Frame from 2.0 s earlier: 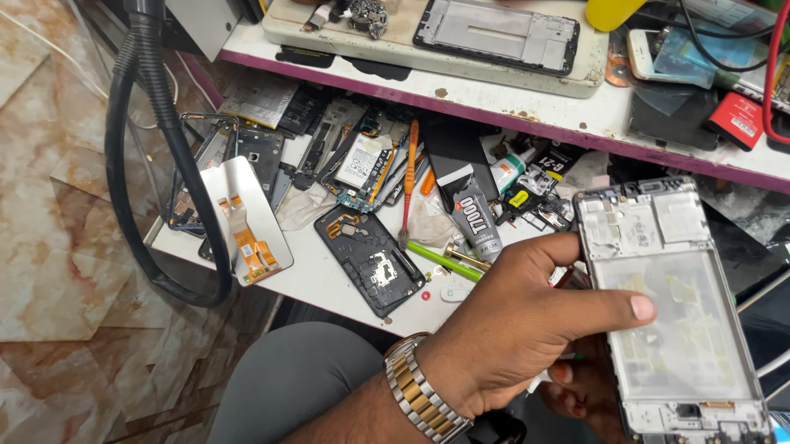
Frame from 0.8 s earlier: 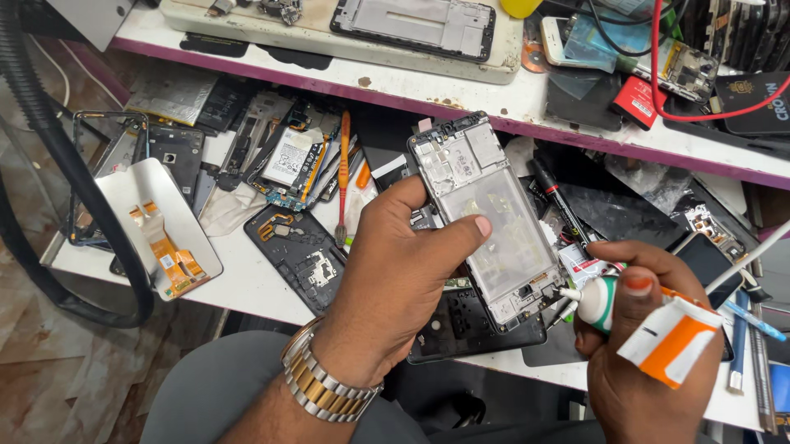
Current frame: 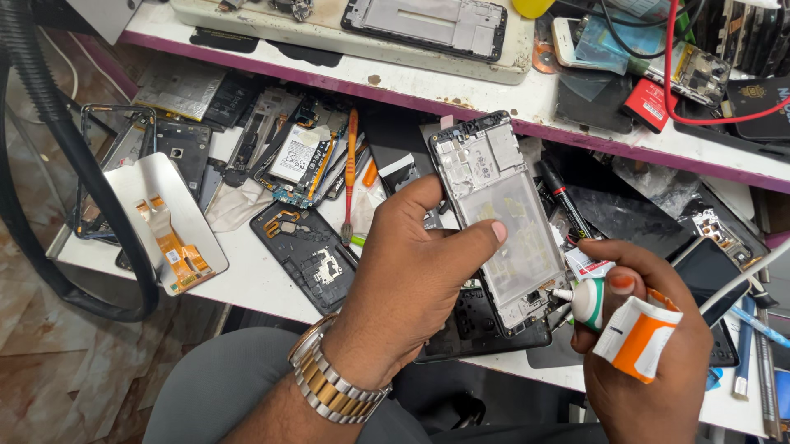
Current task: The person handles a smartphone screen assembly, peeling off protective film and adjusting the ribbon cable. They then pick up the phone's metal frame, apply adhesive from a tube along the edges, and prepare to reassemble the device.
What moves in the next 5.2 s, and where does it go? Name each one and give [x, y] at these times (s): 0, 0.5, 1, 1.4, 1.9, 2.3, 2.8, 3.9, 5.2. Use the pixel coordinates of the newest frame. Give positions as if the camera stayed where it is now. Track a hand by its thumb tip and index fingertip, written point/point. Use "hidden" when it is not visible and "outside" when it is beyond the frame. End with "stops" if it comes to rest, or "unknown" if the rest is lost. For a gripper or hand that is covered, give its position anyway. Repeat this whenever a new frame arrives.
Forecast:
silver and black phone frame assembly: [500, 223] [500, 224] [499, 225] [496, 224] [497, 223] [496, 224] [524, 247] [627, 333] [502, 201]
white, orange and green adhesive tube: [617, 321] [609, 322] [595, 331] [602, 330] [602, 328] [596, 331] [686, 302] hidden hidden
left hand: [498, 227]/[503, 190] [498, 227]/[502, 195] [501, 234]/[503, 210] [499, 230]/[506, 200] [499, 230]/[508, 198] [498, 235]/[504, 206] [495, 234]/[511, 205] [588, 311]/[617, 271] [463, 200]/[469, 179]
right hand: [594, 281]/[589, 249] [589, 293]/[587, 243] [588, 275]/[589, 250] [600, 271]/[590, 250] [599, 276]/[584, 254] [591, 276]/[590, 252] [643, 278]/[651, 270] [584, 291]/[575, 260] [535, 305]/[555, 295]

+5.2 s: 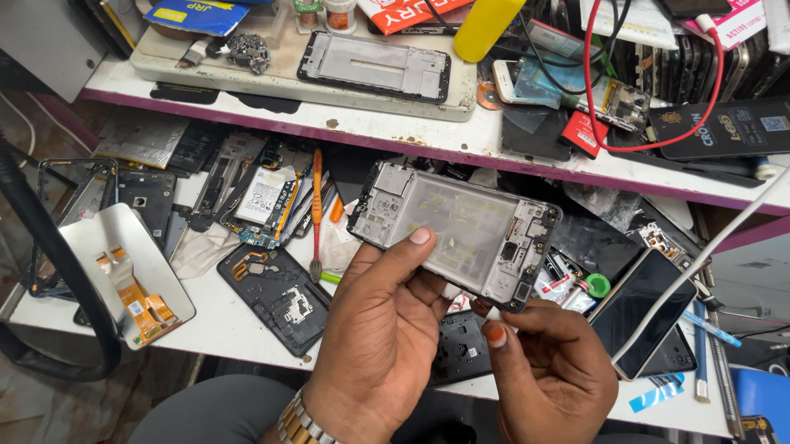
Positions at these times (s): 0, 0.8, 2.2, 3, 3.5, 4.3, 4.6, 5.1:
silver and black phone frame assembly: [454, 234] [459, 233] [488, 260] [572, 362] [446, 227] [458, 235] [458, 234] [469, 238]
left hand: [418, 236]/[423, 215] [421, 235]/[426, 215] [474, 266]/[472, 238] [565, 370]/[577, 331] [445, 244]/[443, 216] [462, 256]/[462, 228] [462, 254]/[462, 230] [472, 261]/[472, 240]
right hand: [497, 327]/[515, 317] [502, 323]/[517, 315] [477, 309]/[473, 293] [538, 284]/[517, 280] [552, 285]/[517, 267] [528, 289]/[507, 276] stops

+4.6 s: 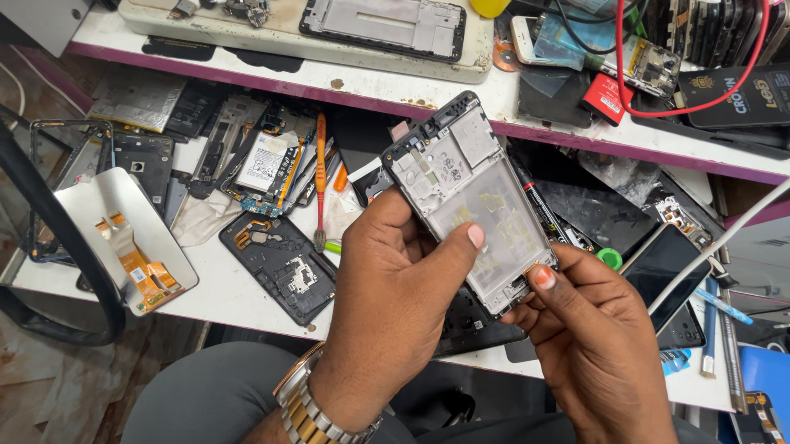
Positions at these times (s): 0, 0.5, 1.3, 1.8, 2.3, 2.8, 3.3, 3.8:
silver and black phone frame assembly: [472, 207] [483, 212] [483, 202] [477, 199] [485, 198] [491, 203] [493, 204] [507, 220]
left hand: [477, 229]/[478, 203] [489, 237]/[489, 214] [491, 234]/[489, 203] [473, 223]/[470, 173] [477, 227]/[475, 180] [490, 234]/[490, 188] [492, 239]/[494, 194] [508, 262]/[507, 216]
right hand: [544, 268]/[520, 252] [544, 274]/[523, 252] [552, 269]/[533, 243] [620, 267]/[603, 236] [582, 289]/[596, 229] [562, 286]/[589, 237] [565, 285]/[589, 239] [572, 289]/[622, 249]

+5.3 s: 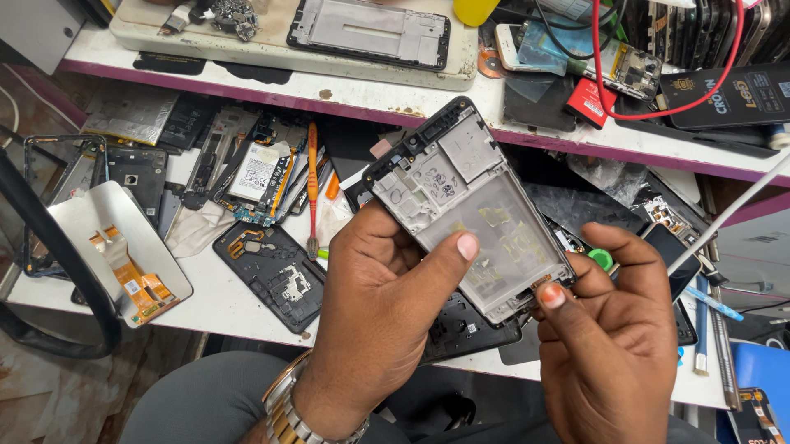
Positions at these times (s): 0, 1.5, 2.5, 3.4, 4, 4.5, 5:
silver and black phone frame assembly: [472, 215] [446, 215] [438, 214] [448, 223] [463, 248] stops
left hand: [470, 240]/[473, 207] [436, 219]/[442, 188] [424, 215]/[427, 184] [429, 219]/[436, 183] [428, 214]/[450, 204] stops
right hand: [554, 292]/[595, 231] [625, 293]/[618, 269] [513, 302]/[521, 279] [531, 298]/[560, 262] [519, 299]/[542, 270] [518, 303]/[548, 276] [517, 305]/[543, 281]

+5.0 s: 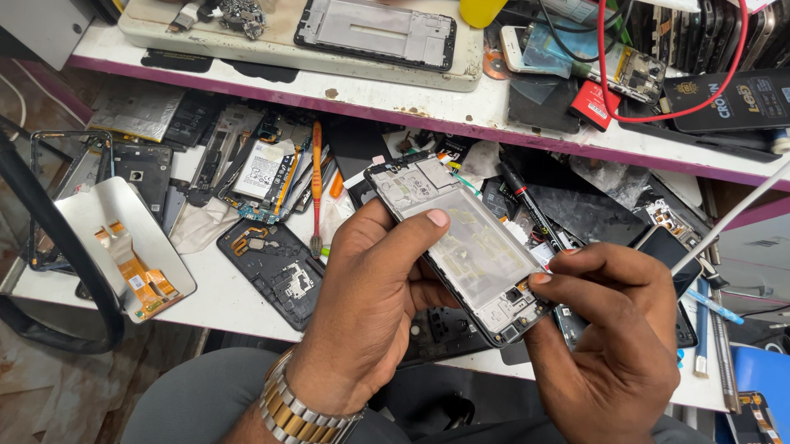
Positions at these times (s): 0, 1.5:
right hand: [519, 303]/[545, 279] [548, 318]/[537, 287]

